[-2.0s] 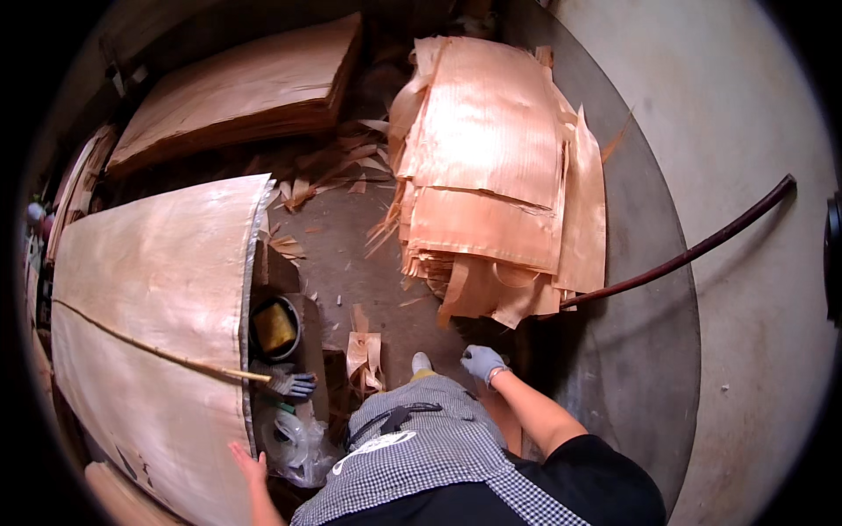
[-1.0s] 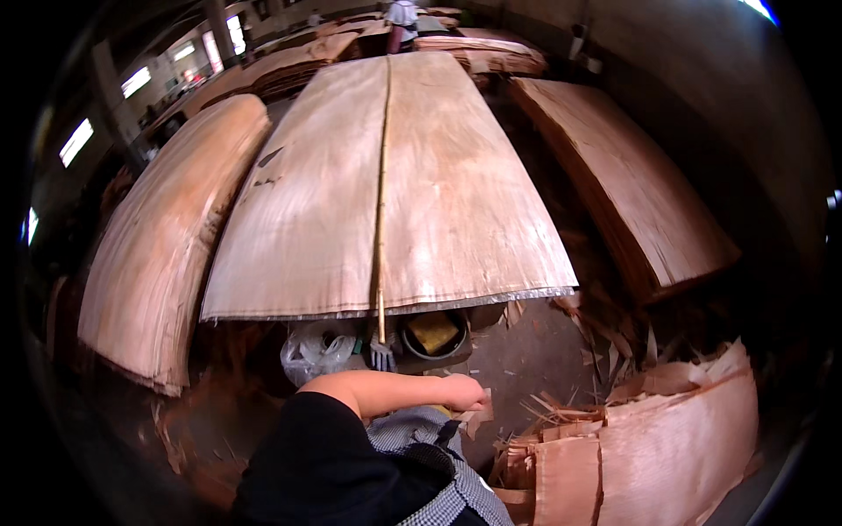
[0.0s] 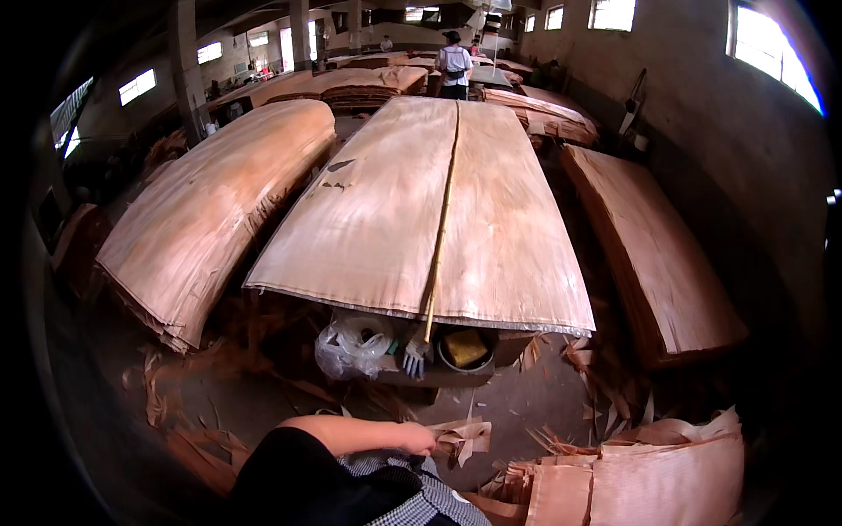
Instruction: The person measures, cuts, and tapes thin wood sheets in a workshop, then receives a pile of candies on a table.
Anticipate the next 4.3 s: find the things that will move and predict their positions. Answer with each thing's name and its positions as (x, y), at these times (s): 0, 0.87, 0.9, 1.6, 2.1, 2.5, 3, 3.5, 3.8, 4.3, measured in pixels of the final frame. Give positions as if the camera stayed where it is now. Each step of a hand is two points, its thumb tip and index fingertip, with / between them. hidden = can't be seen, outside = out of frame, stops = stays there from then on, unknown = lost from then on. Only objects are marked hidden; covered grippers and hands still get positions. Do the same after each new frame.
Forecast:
thin wood veneer sheet: hidden (581, 440) (575, 440) (473, 443) (451, 376) (348, 302) (231, 283) (198, 254) (209, 221) (208, 194)
small dark knife: hidden (579, 495) (568, 491) (483, 484) (504, 477) (518, 471) hidden hidden hidden hidden
left hand: (427, 458)/(428, 453) (368, 384)/(376, 381) (374, 374)/(383, 371) (478, 423)/(479, 422) (414, 321)/(416, 320) (283, 257)/(289, 257) (194, 271)/(200, 267) (187, 253)/(190, 249) (187, 219)/(190, 215) (205, 200)/(207, 197)
right hand: (643, 493)/(645, 489) (627, 477)/(633, 471) (616, 470)/(623, 463) (515, 464)/(531, 450) (598, 518)/(613, 511) (539, 443)/(541, 437) (485, 347)/(486, 341) (407, 233)/(412, 225) (374, 190)/(381, 183) (316, 172)/(323, 167)

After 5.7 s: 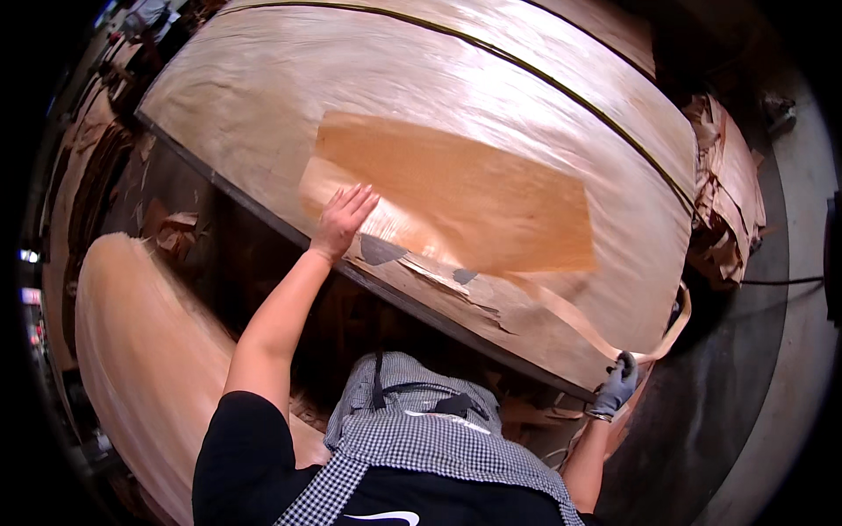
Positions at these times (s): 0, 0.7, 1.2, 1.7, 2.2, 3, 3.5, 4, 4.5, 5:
thin wood veneer sheet: (447, 195) (431, 253) (433, 250) (426, 242) stops
small dark knife: (618, 364) (578, 359) (542, 348) (531, 367) (539, 367) (423, 274) (351, 184) (363, 245) (394, 203) (454, 202)
left hand: (362, 215)/(376, 198) (362, 256)/(378, 239) (373, 262)/(392, 237) (502, 241)/(510, 213) (475, 334)/(490, 304) (351, 193)/(350, 167) (341, 191)/(345, 163) (346, 195)/(356, 173) (349, 182)/(346, 145) (341, 182)/(352, 160)
right hand: (623, 364)/(627, 355) (579, 357)/(583, 350) (542, 343)/(544, 338) (529, 363)/(539, 347) (536, 366)/(541, 356) (421, 284)/(426, 274) (350, 196)/(361, 197) (368, 266)/(375, 263) (396, 215)/(403, 212) (450, 206)/(460, 202)

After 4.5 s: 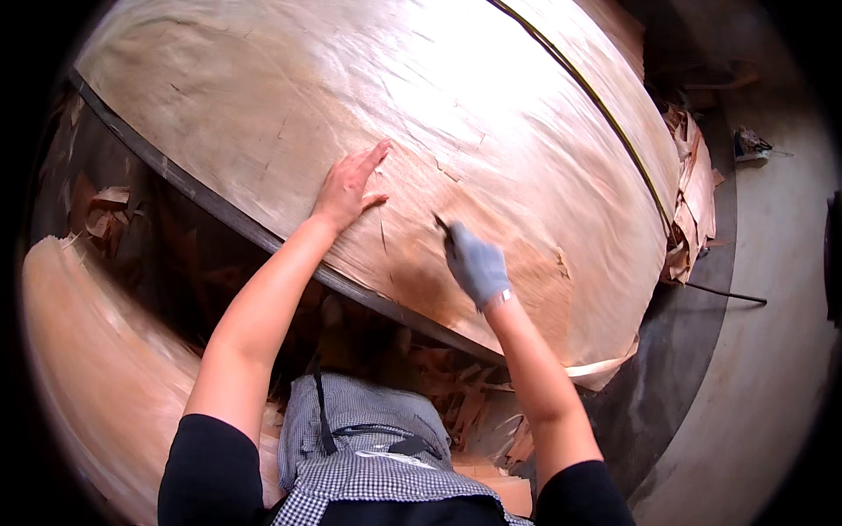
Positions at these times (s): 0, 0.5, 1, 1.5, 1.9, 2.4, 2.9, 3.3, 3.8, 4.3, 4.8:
small dark knife: (443, 227) (502, 227) (554, 285) (550, 348) (548, 350) (563, 396) (545, 350) (524, 299) (493, 308) stops
curved veneer offcut: hidden hidden hidden hidden hidden hidden hidden hidden hidden (346, 241) (294, 188)
left hand: (382, 191)/(388, 142) (368, 189)/(387, 161) (482, 243)/(487, 211) (525, 314)/(538, 289) (528, 357)/(548, 334) (524, 356)/(544, 337) (529, 350)/(552, 334) (487, 282)/(489, 273) (383, 170)/(393, 151) (243, 172)/(240, 179) (329, 250)/(310, 239)
right hand: (448, 244)/(454, 239) (500, 233)/(506, 227) (559, 289)/(559, 285) (553, 352)/(555, 349) (553, 361)/(554, 358) (557, 401)/(570, 390) (567, 342)/(566, 327) (526, 310)/(521, 297) (494, 315)/(495, 312) stops

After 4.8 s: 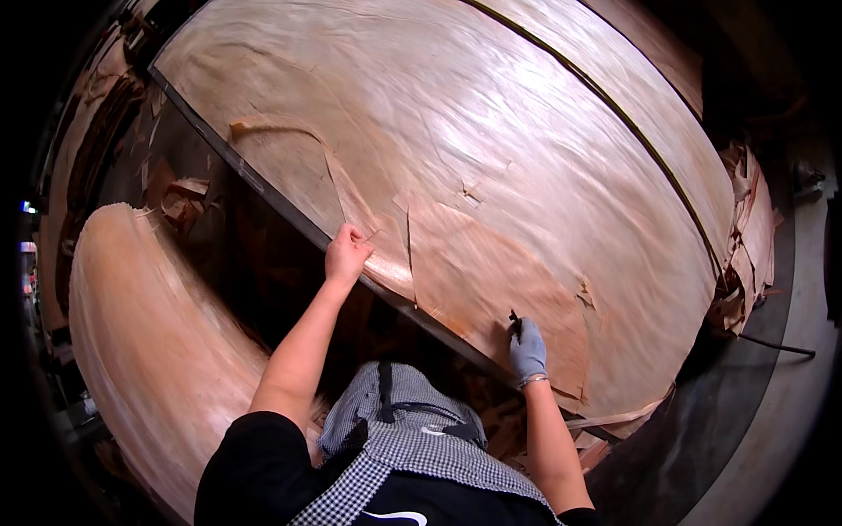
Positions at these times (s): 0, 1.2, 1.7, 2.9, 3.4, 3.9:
small dark knife: (514, 323) (513, 319) (507, 315) (575, 490) (622, 477) (657, 449)
curved veneer offcut: (345, 191) (347, 134) (343, 125) hidden hidden hidden
left hand: (369, 247)/(354, 235) (393, 182)/(393, 169) (310, 207)/(310, 189) (558, 366)/(560, 359) (659, 401)/(663, 398) (670, 348)/(667, 345)
right hand: (516, 329)/(518, 326) (513, 326)/(518, 323) (510, 322)/(511, 321) (575, 493)/(575, 490) (621, 480)/(615, 484) (654, 451)/(652, 453)

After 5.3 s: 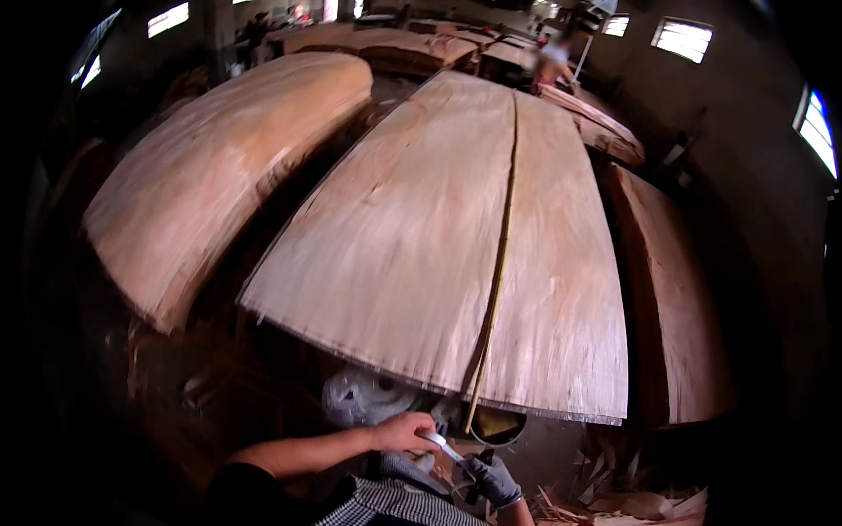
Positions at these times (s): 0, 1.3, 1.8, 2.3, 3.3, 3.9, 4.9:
small dark knife: (482, 460) (481, 446) hidden hidden hidden hidden (243, 392)
white tape roll: (430, 437) (427, 409) (371, 406) hidden hidden hidden hidden
white tape strip: hidden (462, 442) hidden hidden (508, 433) hidden (231, 400)
left hand: (435, 448)/(426, 441) (416, 404)/(427, 412) (376, 417)/(366, 417) (380, 402)/(374, 390) (483, 452)/(493, 428) (479, 474)/(485, 461) (228, 412)/(227, 408)
right hand: (468, 460)/(463, 466) (474, 452)/(466, 453) (498, 478)/(492, 476) (476, 475)/(471, 479) (527, 449)/(528, 452) (527, 525)/outside (237, 376)/(233, 385)

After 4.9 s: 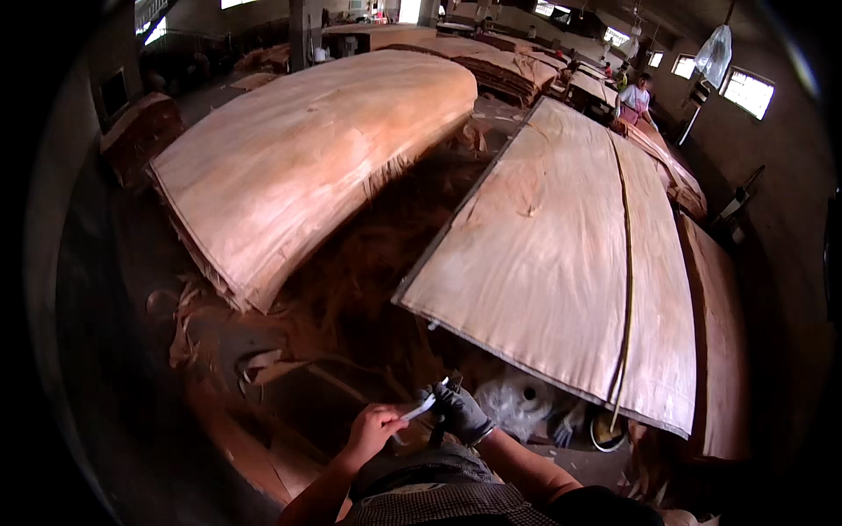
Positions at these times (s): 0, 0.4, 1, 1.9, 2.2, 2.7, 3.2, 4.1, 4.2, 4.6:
small dark knife: (445, 401) (468, 272) (378, 189) (478, 172) (499, 165) (529, 170) (512, 174) (522, 188) (531, 200) (514, 202)
white tape strip: (417, 410) (362, 320) (368, 188) (476, 165) (500, 161) (534, 166) (529, 174) (500, 173) (503, 174) (515, 199)
left hand: (405, 423)/(401, 418) (244, 415)/(242, 417) (365, 197)/(367, 197) (464, 148)/(466, 150) (508, 151)/(510, 153) (532, 161)/(543, 164) (515, 161)/(521, 167) (525, 173)/(532, 179) (532, 181)/(541, 186) (522, 190)/(537, 196)
right hand: (439, 384)/(429, 394) (471, 247)/(465, 244) (371, 191)/(373, 191) (471, 170)/(473, 169) (497, 160)/(495, 162) (530, 168)/(527, 168) (513, 171)/(509, 173) (524, 185)/(518, 188) (531, 196)/(526, 197) (516, 198)/(514, 202)

